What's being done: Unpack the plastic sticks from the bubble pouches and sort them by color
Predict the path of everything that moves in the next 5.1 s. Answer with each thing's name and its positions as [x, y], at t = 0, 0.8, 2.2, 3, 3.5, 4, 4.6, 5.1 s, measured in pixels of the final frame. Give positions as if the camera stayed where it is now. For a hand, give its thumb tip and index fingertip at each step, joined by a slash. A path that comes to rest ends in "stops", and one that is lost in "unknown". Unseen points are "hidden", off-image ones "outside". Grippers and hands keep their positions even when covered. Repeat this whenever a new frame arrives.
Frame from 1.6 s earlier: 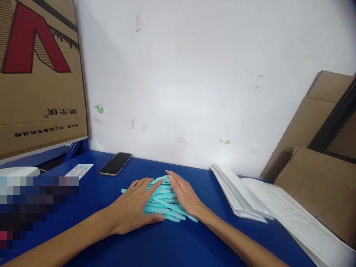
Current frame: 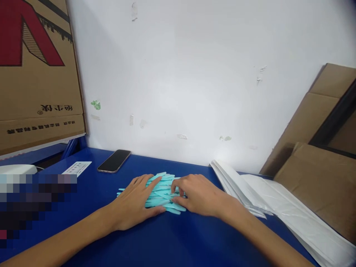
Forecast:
white bubble pouch: [238, 185] [238, 185] [238, 185] [238, 185] [238, 187] [238, 188] [188, 179] [183, 183]
left hand: [165, 208]/[162, 177] [165, 209]/[164, 178] [167, 212]/[164, 177] [168, 211]/[167, 177] [167, 202]/[169, 174] [166, 201]/[169, 175] [161, 185]/[170, 178] [165, 171]/[171, 173]
right hand: [173, 198]/[172, 196] [181, 196]/[178, 200] [179, 168]/[173, 165] [180, 168]/[171, 164] [202, 159]/[200, 157] [226, 173]/[233, 169] [197, 196]/[188, 171] [199, 200]/[182, 180]

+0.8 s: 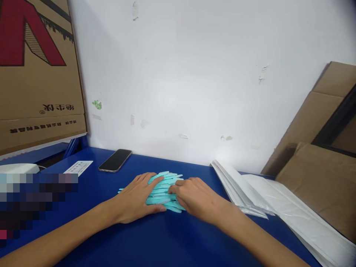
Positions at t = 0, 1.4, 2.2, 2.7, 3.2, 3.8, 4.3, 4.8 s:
white bubble pouch: [240, 185] [240, 185] [240, 185] [239, 187] [239, 188] [189, 178] [184, 183] [180, 186]
left hand: [166, 208]/[165, 177] [167, 212]/[165, 176] [169, 210]/[168, 176] [168, 202]/[170, 173] [167, 200]/[170, 174] [162, 184]/[171, 177] [166, 170]/[172, 172] [167, 174]/[160, 175]
right hand: [182, 196]/[178, 200] [180, 168]/[174, 165] [181, 167]/[172, 164] [203, 159]/[201, 156] [227, 173]/[234, 169] [198, 195]/[189, 170] [200, 200]/[183, 179] [195, 206]/[192, 169]

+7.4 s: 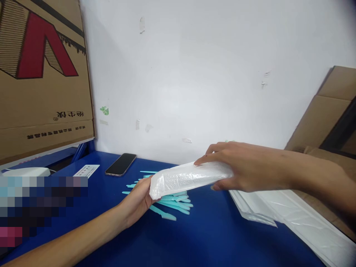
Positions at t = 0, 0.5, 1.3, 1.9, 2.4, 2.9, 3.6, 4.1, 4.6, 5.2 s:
pile of teal plastic sticks: [164, 200] [164, 200] [164, 200] [164, 200] [164, 200] [164, 200] [164, 200] [164, 200] [164, 200] [161, 192]
white bubble pouch: [191, 177] [191, 172] [189, 168] [192, 167] [209, 171] [221, 176] [236, 167] hidden hidden [306, 218]
small bunch of teal plastic sticks: hidden hidden hidden hidden [164, 180] [159, 182] [155, 181] [153, 180] [153, 179] [150, 181]
left hand: [163, 176]/[166, 176] [163, 176]/[170, 174] [165, 176]/[171, 174] [166, 178]/[170, 173] [159, 177]/[161, 174] [162, 177]/[157, 175] [162, 178]/[156, 178] [160, 176]/[156, 175] [157, 177]/[150, 171] [154, 182]/[148, 174]
right hand: [213, 187]/[196, 170] [212, 182]/[196, 165] [210, 173]/[196, 159] [212, 173]/[198, 159] [226, 179]/[214, 163] [236, 185]/[226, 169] [250, 178]/[241, 165] unknown

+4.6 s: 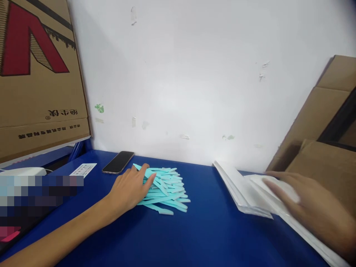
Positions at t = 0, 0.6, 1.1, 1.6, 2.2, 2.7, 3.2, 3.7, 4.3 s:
left hand: [154, 174]/[148, 168] [151, 179]/[145, 171] [150, 178]/[143, 170] [152, 173]/[150, 165] [155, 176]/[157, 172] [158, 179]/[161, 172] [153, 176]/[157, 171] [143, 191]/[142, 189] [144, 186]/[142, 188]

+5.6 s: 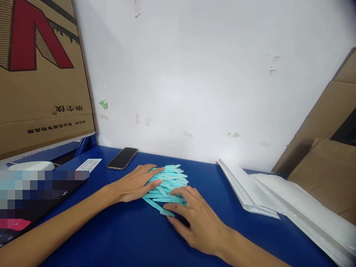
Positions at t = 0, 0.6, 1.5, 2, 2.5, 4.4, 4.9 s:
left hand: [161, 181]/[165, 168] [164, 196]/[166, 170] [168, 192]/[168, 171] [171, 203]/[169, 172] [172, 201]/[171, 170] [175, 202]/[171, 169] [175, 203]/[173, 168]
right hand: [171, 218]/[164, 209] [179, 202]/[175, 200] [178, 203]/[168, 197] [178, 202]/[180, 184] [180, 188]/[191, 166] [176, 161]/[171, 159] [195, 152]/[182, 154]

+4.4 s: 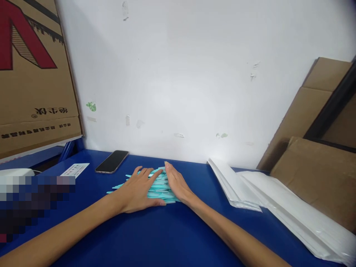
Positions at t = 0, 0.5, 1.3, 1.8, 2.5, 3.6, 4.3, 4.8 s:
pile of teal plastic sticks: [155, 186] [154, 186] [152, 192] [150, 196] stops
white bubble pouch: [232, 182] [232, 182] [229, 183] [189, 176] [175, 176] [174, 183] [170, 169] [177, 169]
right hand: [166, 163]/[162, 161] [184, 154]/[173, 156] [220, 173]/[224, 166] [203, 188]/[189, 169] [197, 198]/[181, 174] [197, 200]/[184, 174] [198, 177]/[177, 159] [200, 172]/[178, 157]

